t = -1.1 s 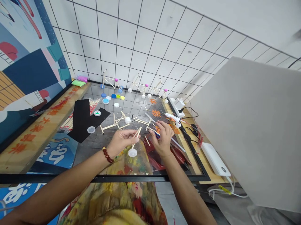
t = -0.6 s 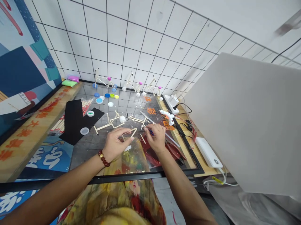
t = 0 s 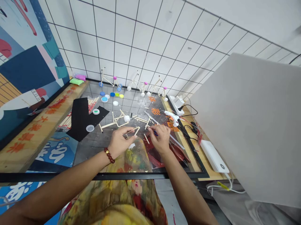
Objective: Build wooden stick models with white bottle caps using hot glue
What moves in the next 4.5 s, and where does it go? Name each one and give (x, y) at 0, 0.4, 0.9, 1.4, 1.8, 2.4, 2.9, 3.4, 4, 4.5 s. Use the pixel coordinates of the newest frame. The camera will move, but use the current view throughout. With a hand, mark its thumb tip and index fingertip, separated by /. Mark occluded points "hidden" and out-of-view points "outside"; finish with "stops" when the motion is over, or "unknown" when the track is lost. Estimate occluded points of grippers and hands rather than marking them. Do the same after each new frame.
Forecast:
V-shaped stick frame with two white caps: (134, 134) (134, 134) (134, 134) (138, 136) (138, 135) (134, 135) (135, 104) stops
left hand: (135, 136)/(135, 131) (135, 135)/(135, 130) (136, 136)/(135, 132) (129, 135)/(125, 128) (106, 129)/(104, 140) (116, 135)/(113, 139) (117, 140)/(112, 141) (122, 132)/(123, 128) (116, 130)/(120, 128) (119, 133)/(121, 125)
right hand: (149, 129)/(150, 130) (149, 129)/(149, 130) (149, 129)/(149, 130) (150, 128)/(150, 129) (155, 130)/(155, 131) (139, 152)/(134, 142) (139, 112)/(136, 107) (132, 127)/(130, 125) (137, 128)/(135, 129) (136, 128)/(137, 132)

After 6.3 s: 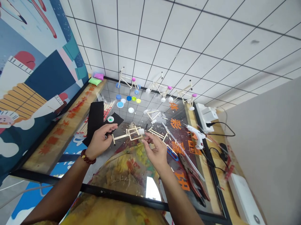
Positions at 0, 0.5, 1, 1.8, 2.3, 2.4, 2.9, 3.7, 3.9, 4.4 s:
wooden stick frame with one white cap: (130, 134) (133, 133) (131, 141) (138, 138) (140, 143) (140, 142) (141, 142) (140, 142) (141, 142) (144, 142)
left hand: (110, 135)/(118, 126) (129, 133)/(131, 130) (133, 140)/(132, 140) (126, 138)/(127, 131) (143, 150)/(149, 130) (144, 148)/(151, 131) (145, 148)/(152, 132) (143, 150)/(149, 132) (144, 145)/(147, 132) (140, 141)/(145, 141)
right hand: (145, 140)/(144, 134) (143, 140)/(141, 137) (137, 149)/(138, 148) (149, 151)/(144, 148) (151, 153)/(146, 150) (151, 153)/(145, 150) (151, 153)/(146, 150) (151, 153)/(146, 150) (151, 156)/(149, 146) (141, 147)/(143, 132)

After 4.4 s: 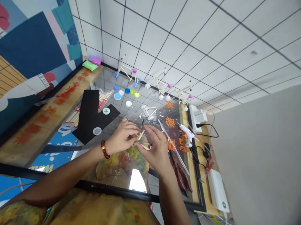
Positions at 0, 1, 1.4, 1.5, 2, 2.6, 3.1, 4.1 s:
left hand: (137, 136)/(142, 136) (137, 135)/(139, 139) (134, 134)/(138, 140) (134, 134)/(137, 140) (134, 137)/(138, 141) (129, 127)/(128, 133) (129, 123)/(133, 127) (139, 137)/(137, 132)
right hand: (138, 142)/(142, 127) (139, 142)/(142, 130) (136, 140)/(139, 129) (136, 140)/(138, 129) (134, 139)/(136, 129) (137, 138)/(140, 127) (136, 139)/(140, 127) (138, 143)/(149, 125)

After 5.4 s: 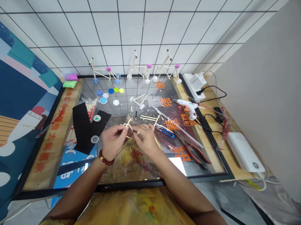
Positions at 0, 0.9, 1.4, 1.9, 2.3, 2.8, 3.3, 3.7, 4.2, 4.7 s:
wooden stick frame with one white cap: (128, 128) (128, 127) (133, 131) (138, 136) (129, 135) (126, 135) (125, 137) (120, 138) (125, 133) (129, 134)
right hand: (133, 132)/(129, 130) (135, 132)/(130, 131) (137, 128)/(136, 126) (140, 132)/(140, 130) (134, 134)/(132, 135) (128, 144)/(127, 134) (126, 142)/(127, 126) (126, 139)/(127, 122) (123, 135)/(121, 128) (127, 137)/(126, 127)

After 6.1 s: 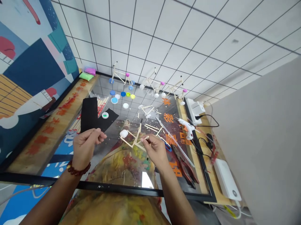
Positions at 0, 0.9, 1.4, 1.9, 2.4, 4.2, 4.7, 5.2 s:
wooden stick frame with one white cap: (134, 139) (135, 139) (136, 144) (136, 143) (136, 143) (131, 123) (149, 141) (129, 115)
left hand: (102, 130)/(102, 141) (127, 146)/(130, 142) (126, 149)/(135, 146) (129, 146)/(138, 142) (130, 145)/(133, 145) (131, 125)/(130, 119) (145, 139)/(145, 134) (132, 116)/(130, 111)
right hand: (141, 138)/(140, 141) (144, 153)/(152, 135) (141, 153)/(141, 141) (139, 154)/(140, 142) (141, 159)/(145, 141) unknown

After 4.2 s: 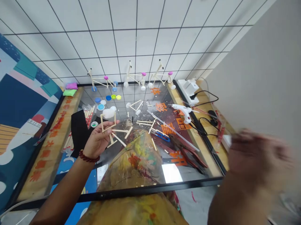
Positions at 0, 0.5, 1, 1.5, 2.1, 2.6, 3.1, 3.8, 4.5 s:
wooden stick frame with one white cap: (113, 128) (132, 141) (109, 120) (125, 117) (123, 103) (137, 114) (139, 117) (139, 119) (136, 115)
left hand: (113, 130)/(112, 124) (128, 141)/(128, 135) (112, 120)/(110, 115) (126, 116)/(124, 109) (126, 109)/(117, 95) (133, 120)/(123, 97) (135, 121)/(130, 101) (136, 123)/(130, 102) (131, 120)/(124, 100)

